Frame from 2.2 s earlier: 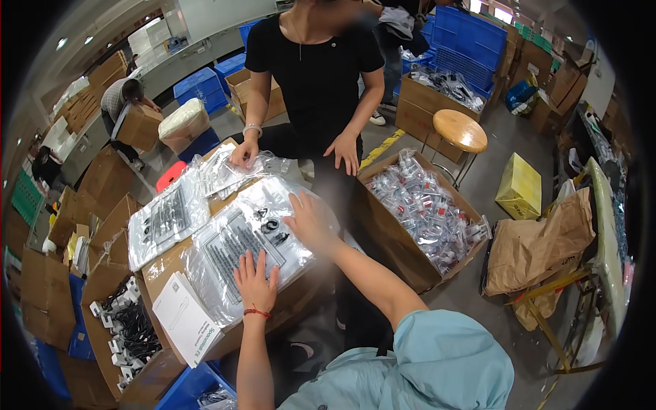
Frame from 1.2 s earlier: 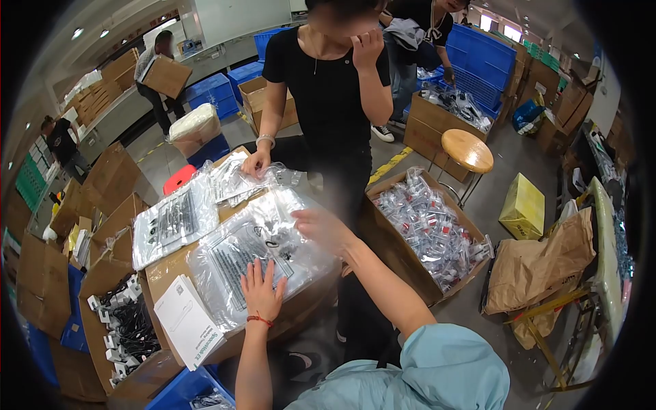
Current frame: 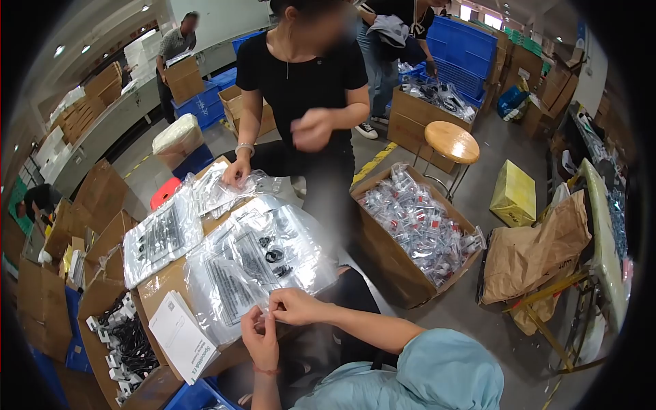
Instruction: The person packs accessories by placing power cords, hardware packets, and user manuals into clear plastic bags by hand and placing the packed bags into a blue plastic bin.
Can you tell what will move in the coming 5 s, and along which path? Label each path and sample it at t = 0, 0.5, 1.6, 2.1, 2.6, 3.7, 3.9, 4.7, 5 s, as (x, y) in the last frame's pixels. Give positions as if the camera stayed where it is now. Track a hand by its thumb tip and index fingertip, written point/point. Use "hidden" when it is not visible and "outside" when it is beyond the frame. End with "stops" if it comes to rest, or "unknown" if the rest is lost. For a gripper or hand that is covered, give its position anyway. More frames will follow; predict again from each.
clear plastic bag with printed warning: (258, 264) (256, 268) (237, 287) (89, 283) (205, 279) (208, 289) (179, 262) (171, 325) (171, 325)
left hand: (265, 314)/(264, 309) (258, 314)/(266, 314) (168, 307)/(166, 300) (60, 322)/(46, 308) (193, 280)/(189, 267) (177, 319)/(167, 305) (192, 336)/(182, 327) (210, 369)/(192, 357) (204, 372)/(196, 365)
right hand: (271, 315)/(277, 312) (268, 320)/(276, 316) (267, 271)/(268, 258) (249, 286)/(247, 261) (233, 312)/(222, 294) (206, 307)/(202, 290) (207, 269)/(218, 216) (225, 358)/(210, 349) (217, 359)/(203, 343)

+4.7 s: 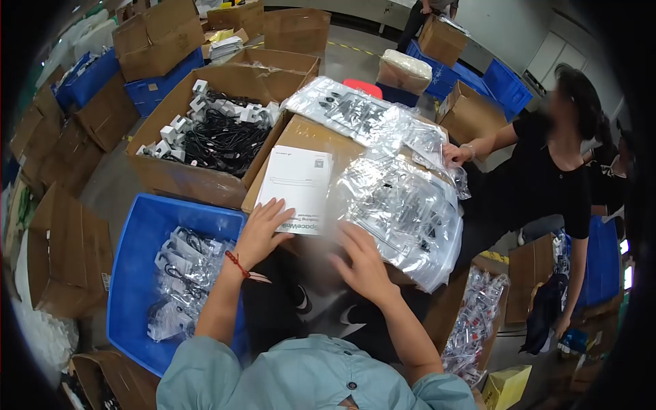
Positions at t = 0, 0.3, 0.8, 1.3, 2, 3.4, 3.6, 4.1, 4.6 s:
clear plastic bag with printed warning: (381, 195) (381, 195) (381, 195) (412, 198) (395, 198) (379, 222) stops
white SpaceWalk user manual: (294, 190) (294, 189) (318, 219) (464, 254) (420, 244) (380, 199) stops
small hardware packet with red part: hidden hidden hidden hidden hidden hidden hidden (442, 361) (492, 334)
left hand: (290, 236)/(292, 213) (287, 234)/(290, 222) (319, 268)/(322, 262) (363, 208)/(356, 188) (401, 201)/(403, 192) (382, 291)/(392, 266) (374, 302)/(380, 280) (370, 316)/(372, 305) (408, 332)/(412, 322)
right hand: (341, 253)/(345, 235) (316, 241)/(325, 219) (336, 256)/(332, 256) (458, 301)/(463, 292) (457, 272)/(450, 265) (448, 349)/(448, 348) (441, 359)/(444, 358) (438, 360)/(440, 363) (486, 339)/(488, 337)

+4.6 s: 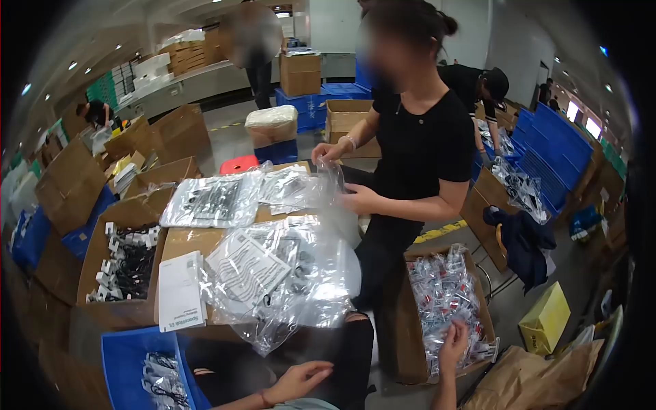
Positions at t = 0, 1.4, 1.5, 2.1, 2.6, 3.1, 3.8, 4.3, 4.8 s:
clear plastic bag with printed warning: (254, 282) (249, 286) (250, 285) (239, 286) (260, 287) (266, 284) (270, 284) (280, 283) (266, 281)
white SpaceWalk user manual: (247, 266) (247, 266) (247, 266) (233, 272) (255, 271) (261, 266) (262, 273) (272, 271) (259, 271)
small hardware packet with red part: (456, 320) (299, 330) (330, 323) (279, 327) (239, 280) (236, 285) (250, 276) (263, 274) (251, 273)
left hand: (326, 374)/(330, 362) (274, 348)/(274, 335) (271, 345)/(269, 331) (260, 332)/(259, 320) (273, 349)/(273, 336) (136, 272)/(139, 269) (169, 281)/(170, 278) (172, 307)/(172, 305) (179, 271)/(177, 266)
right hand: (452, 329)/(454, 325) (315, 343)/(311, 338) (340, 339)/(337, 333) (286, 333)/(285, 330) (239, 290)/(240, 288) (239, 293)/(253, 297) (259, 299)/(268, 303) (277, 299)/(281, 301) (261, 295)/(267, 295)

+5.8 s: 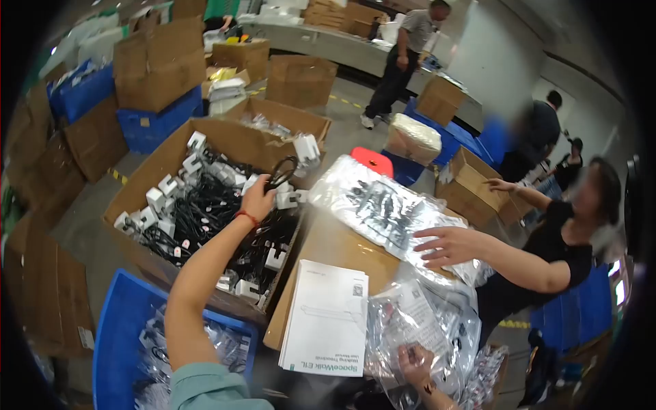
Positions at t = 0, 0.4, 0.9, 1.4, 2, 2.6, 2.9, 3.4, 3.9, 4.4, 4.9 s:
clear plastic bag with printed warning: (408, 333) (412, 344) (418, 347) (418, 347) (418, 347) (418, 347) (418, 347) (416, 347) (422, 348) (396, 337) (383, 326)
white SpaceWalk user manual: (412, 318) (427, 332) (426, 339) (426, 339) (426, 339) (426, 339) (426, 339) (426, 339) (426, 339) (417, 332) (409, 326)
black power cord with white plug cover: (279, 176) (385, 253) outside outside outside outside outside outside (441, 399) (414, 330) (405, 341)
left hand: (274, 191)/(270, 177) (374, 304)/(372, 259) outside outside/(485, 386) (477, 401)/(479, 380) outside/(485, 387) outside/(479, 388) (428, 399)/(434, 389) (456, 392)/(457, 387) (439, 406)/(443, 400) (379, 398)/(378, 397)
right hand: (399, 350)/(403, 352) (415, 374)/(415, 364) outside/(514, 404) outside outside outside outside outside (451, 368)/(440, 369) (436, 306)/(426, 306) (440, 310)/(425, 314)

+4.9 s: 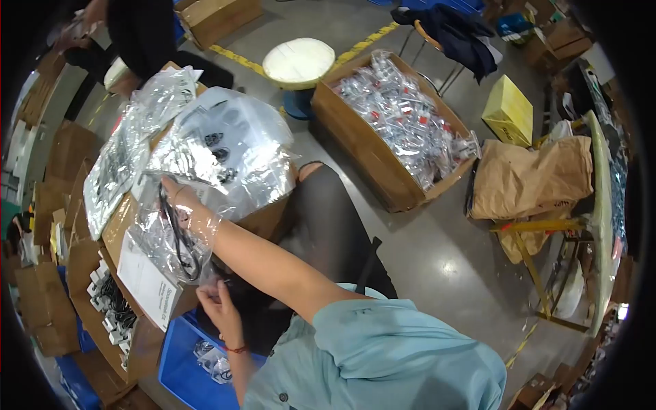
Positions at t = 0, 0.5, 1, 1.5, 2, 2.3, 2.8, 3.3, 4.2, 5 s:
clear plastic bag with printed warning: (176, 228) (184, 221) (180, 226) (182, 228) (184, 224) (176, 221) (105, 306) outside (132, 384) hidden
white SpaceWalk user manual: (165, 217) (170, 213) (159, 210) (161, 214) (159, 214) (151, 237) (135, 302) (139, 357) (148, 396) hidden
black power cord with white plug cover: (176, 228) (180, 219) (168, 216) (170, 200) (166, 195) (148, 254) (84, 365) outside (117, 381) hidden
left hand: (218, 285)/(215, 286) (208, 275)/(203, 282) (208, 299)/(199, 303) (217, 306)/(213, 311) (210, 299)/(205, 304) (169, 303)/(160, 302) unknown
right hand: (163, 175)/(159, 196) (175, 222)/(181, 221) (164, 197)/(163, 206) (173, 198)/(171, 202) (187, 214)/(183, 196) (217, 210)/(182, 191) unknown

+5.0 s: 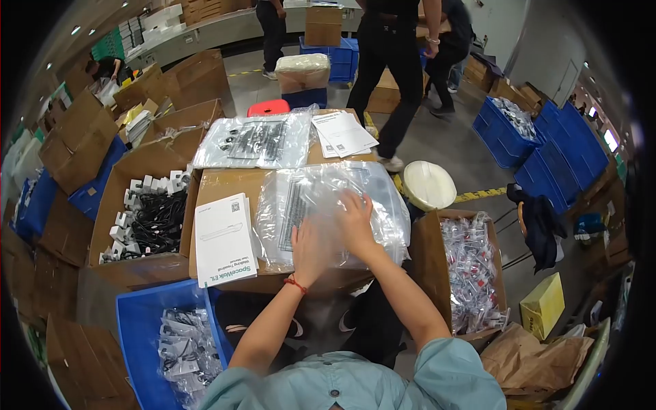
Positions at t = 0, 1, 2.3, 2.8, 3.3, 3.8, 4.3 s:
clear plastic bag with printed warning: (328, 213) (326, 215) (335, 219) (348, 216) (327, 223) (212, 127) (327, 217)
left hand: (333, 239)/(319, 218) (334, 242)/(324, 219) (321, 222)/(329, 224) (310, 215)/(308, 219) (266, 196)/(264, 192) (133, 102)/(135, 95) (318, 152)/(320, 145)
right hand: (336, 217)/(337, 210) (384, 200)/(376, 208) (326, 232)/(331, 231) (347, 208)/(354, 217) (379, 190)/(375, 196) (335, 237)/(343, 211) (379, 241)/(387, 221)

